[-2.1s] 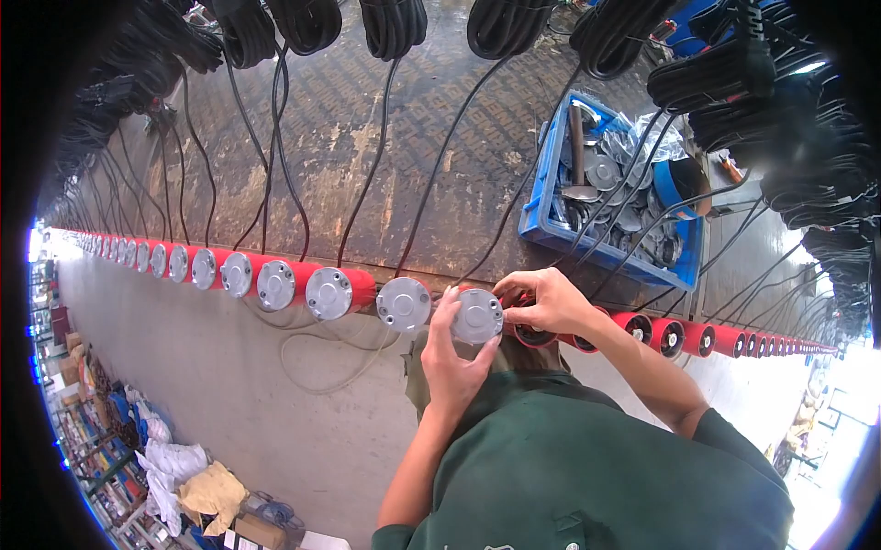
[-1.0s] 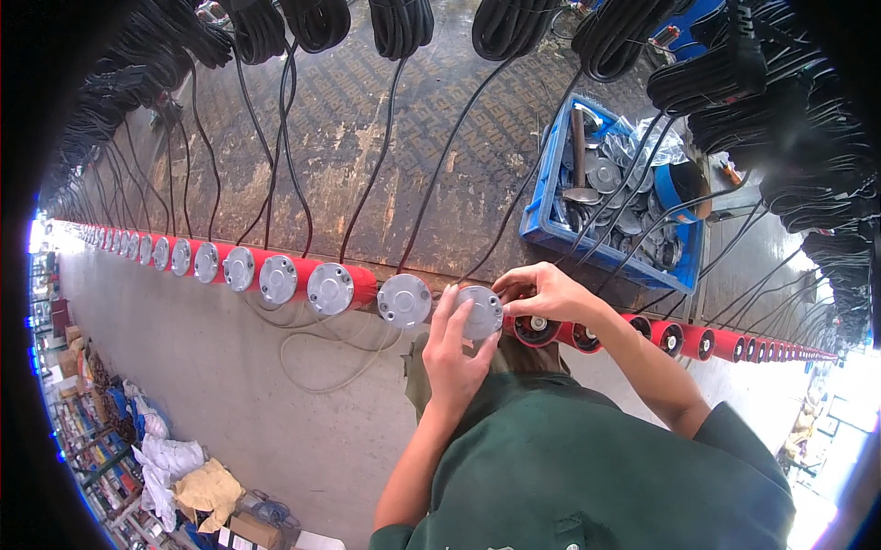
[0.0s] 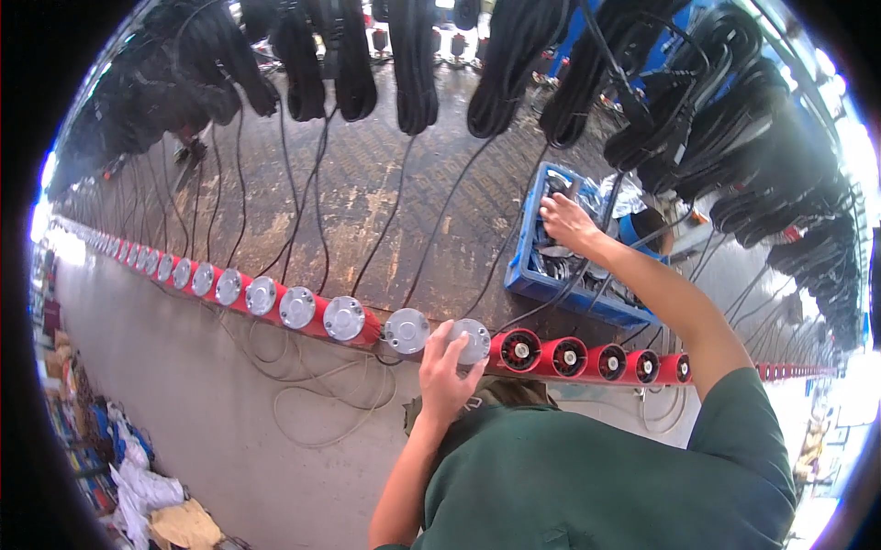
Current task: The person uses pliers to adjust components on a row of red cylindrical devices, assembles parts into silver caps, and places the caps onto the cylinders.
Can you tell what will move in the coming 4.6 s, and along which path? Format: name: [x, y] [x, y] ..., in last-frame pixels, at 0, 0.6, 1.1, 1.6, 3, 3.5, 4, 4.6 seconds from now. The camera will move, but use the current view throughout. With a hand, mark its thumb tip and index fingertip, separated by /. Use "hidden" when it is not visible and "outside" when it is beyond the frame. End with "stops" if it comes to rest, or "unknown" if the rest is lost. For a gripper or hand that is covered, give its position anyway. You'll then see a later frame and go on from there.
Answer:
hammer with wooden handle: [546, 220] [520, 315] [489, 344] [494, 335] [499, 342] [506, 334] [508, 333] [515, 327]
left hand: [481, 360]/[466, 336] [483, 358]/[450, 321] [481, 358]/[449, 323] [483, 356]/[451, 325] [495, 350]/[456, 316] [493, 350]/[456, 317] [504, 347]/[458, 312] [511, 347]/[463, 308]
right hand: [555, 230]/[556, 226] [516, 334]/[520, 317] [498, 357]/[507, 349] [505, 352]/[511, 343] [506, 359]/[514, 347] [508, 359]/[513, 344] [516, 355]/[517, 342] [507, 346]/[515, 335]

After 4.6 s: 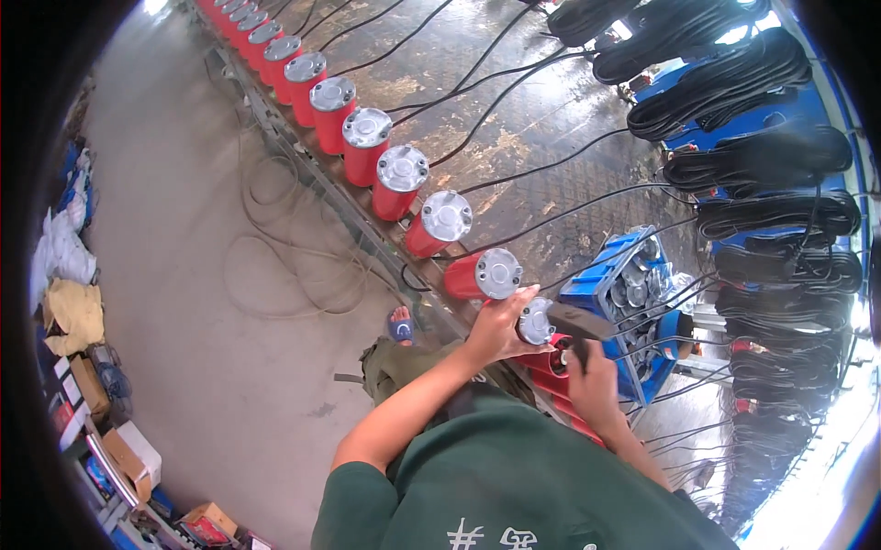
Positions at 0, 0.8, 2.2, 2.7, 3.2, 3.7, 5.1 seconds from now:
hammer with wooden handle: [580, 335] [595, 344] [616, 343] [649, 364] [646, 299] stops
green-handled pliers: hidden hidden hidden hidden hidden [617, 355] [572, 338]
right hand: [565, 347]/[572, 341] [573, 366]/[579, 356] [591, 367]/[592, 363] [632, 378]/[630, 383] [619, 371]/[635, 343] [615, 369]/[627, 343] [604, 359]/[593, 332]

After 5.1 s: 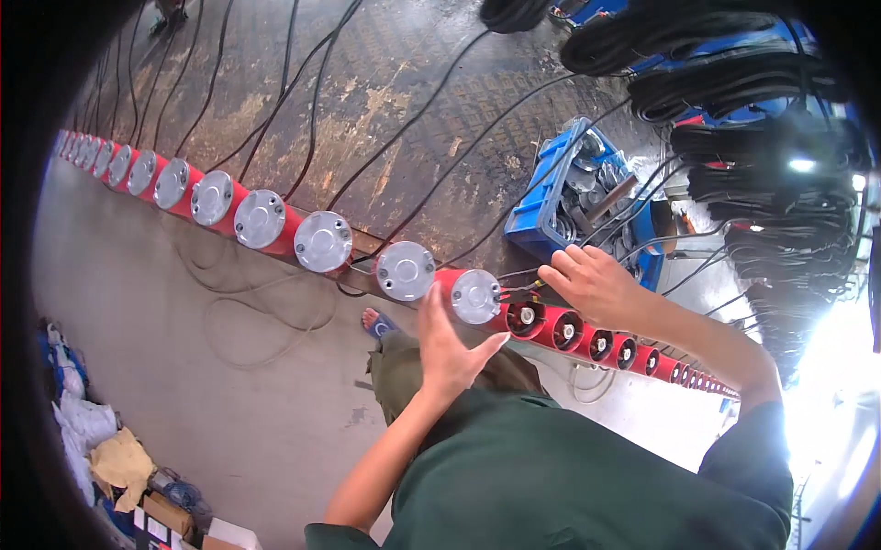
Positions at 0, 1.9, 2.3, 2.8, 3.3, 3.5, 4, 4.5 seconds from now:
green-handled pliers: [530, 287] [537, 322] [536, 276] [523, 279] [526, 298] [515, 273] [522, 299] [477, 315]
left hand: [498, 331]/[436, 281] [513, 311]/[481, 262] [513, 309]/[480, 261] [516, 309]/[482, 261] [518, 304]/[484, 258] [519, 304]/[487, 257] [517, 304]/[487, 257] [511, 304]/[482, 256]
right hand: [575, 296]/[550, 275] [574, 358]/[557, 337] [583, 300]/[561, 266] [582, 282]/[537, 255] [574, 322]/[561, 297] [567, 330]/[555, 312] [568, 324]/[553, 307] [495, 312]/[499, 331]

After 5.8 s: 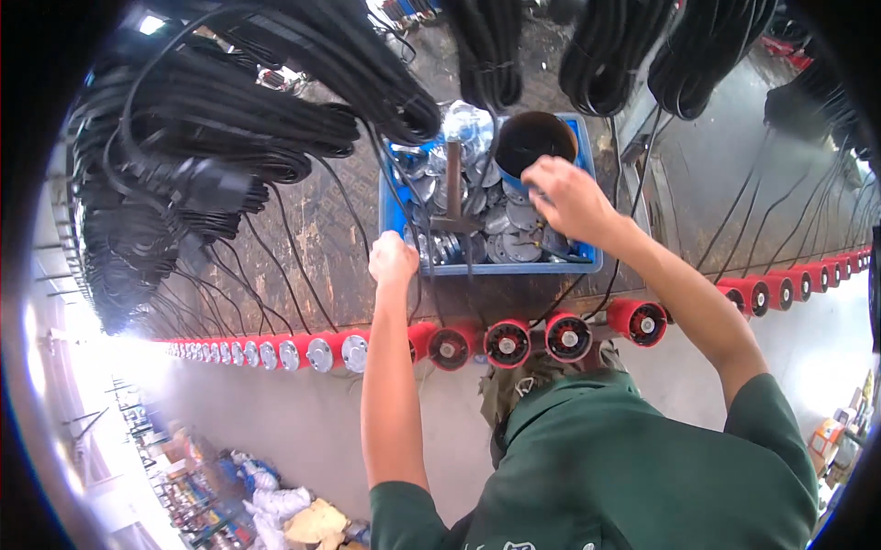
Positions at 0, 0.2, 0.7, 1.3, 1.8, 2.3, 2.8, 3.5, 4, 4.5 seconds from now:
blue cup with dark interior: [535, 151] [522, 148] [512, 156] [520, 148] [535, 154] [524, 163] [524, 163] [524, 163] [533, 151] [546, 147]
round silver cap: hidden hidden [342, 222] [370, 254] [359, 247] [467, 328] [457, 339] [429, 332] [425, 360] [356, 398]
left hand: [405, 247]/[396, 245] [391, 242]/[382, 242] [329, 222]/[335, 226] [381, 257]/[343, 242] [373, 251]/[338, 246] [432, 344]/[452, 278] [429, 348]/[442, 288] [445, 358]/[387, 307] [414, 388]/[392, 337] [344, 414]/[335, 380]
right hand: [535, 202]/[530, 182] [531, 156]/[526, 144] [521, 141]/[520, 142] [527, 157]/[526, 151] [549, 144]/[553, 133] [464, 304]/[456, 292] [455, 313]/[449, 303] [461, 348]/[472, 334] [563, 158]/[567, 151] [583, 152]/[579, 148]

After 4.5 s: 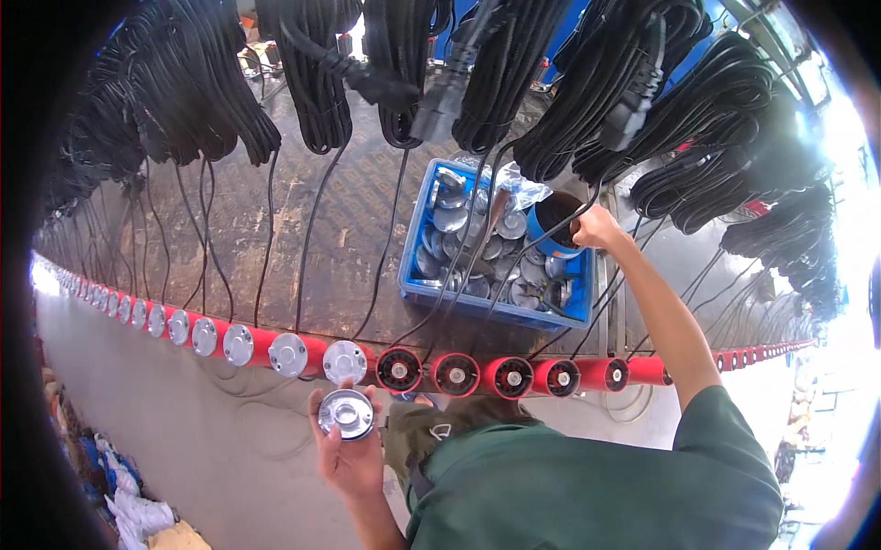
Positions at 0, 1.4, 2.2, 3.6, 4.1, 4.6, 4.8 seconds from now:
left hand: [332, 430]/[315, 388] [337, 430]/[324, 400] [350, 419]/[340, 389] stops
right hand: [579, 237]/[574, 233] [414, 380]/[399, 360] stops

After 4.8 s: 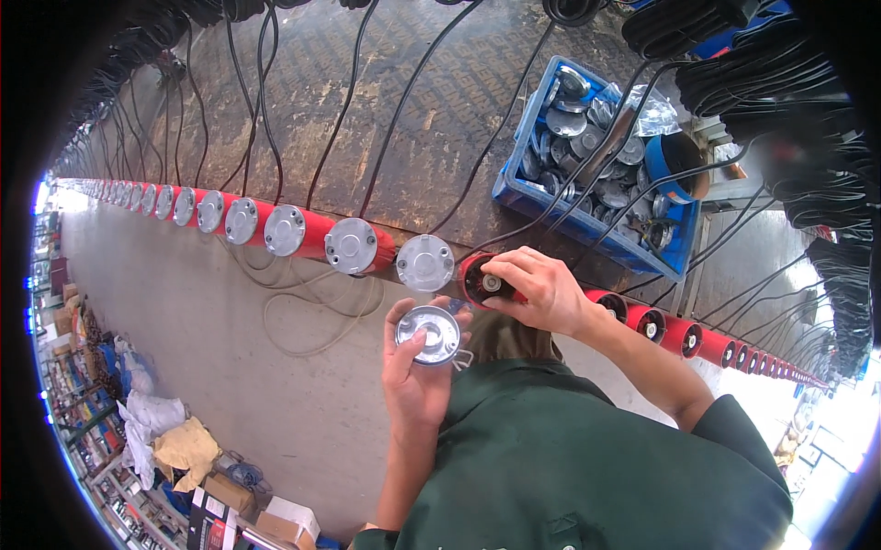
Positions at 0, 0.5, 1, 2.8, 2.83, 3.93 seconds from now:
round silver cap: [428, 335] [422, 342] [423, 339] [441, 346] [444, 344] hidden
left hand: [419, 335]/[408, 299] [412, 339]/[403, 304] [411, 336]/[403, 301] [437, 328]/[439, 314] [445, 325]/[448, 314] [495, 286]/[462, 265]
right hand: [492, 301]/[487, 272] [502, 291]/[496, 281] [504, 297]/[498, 281] [517, 308]/[516, 290] [518, 307]/[518, 290] [518, 332]/[510, 317]

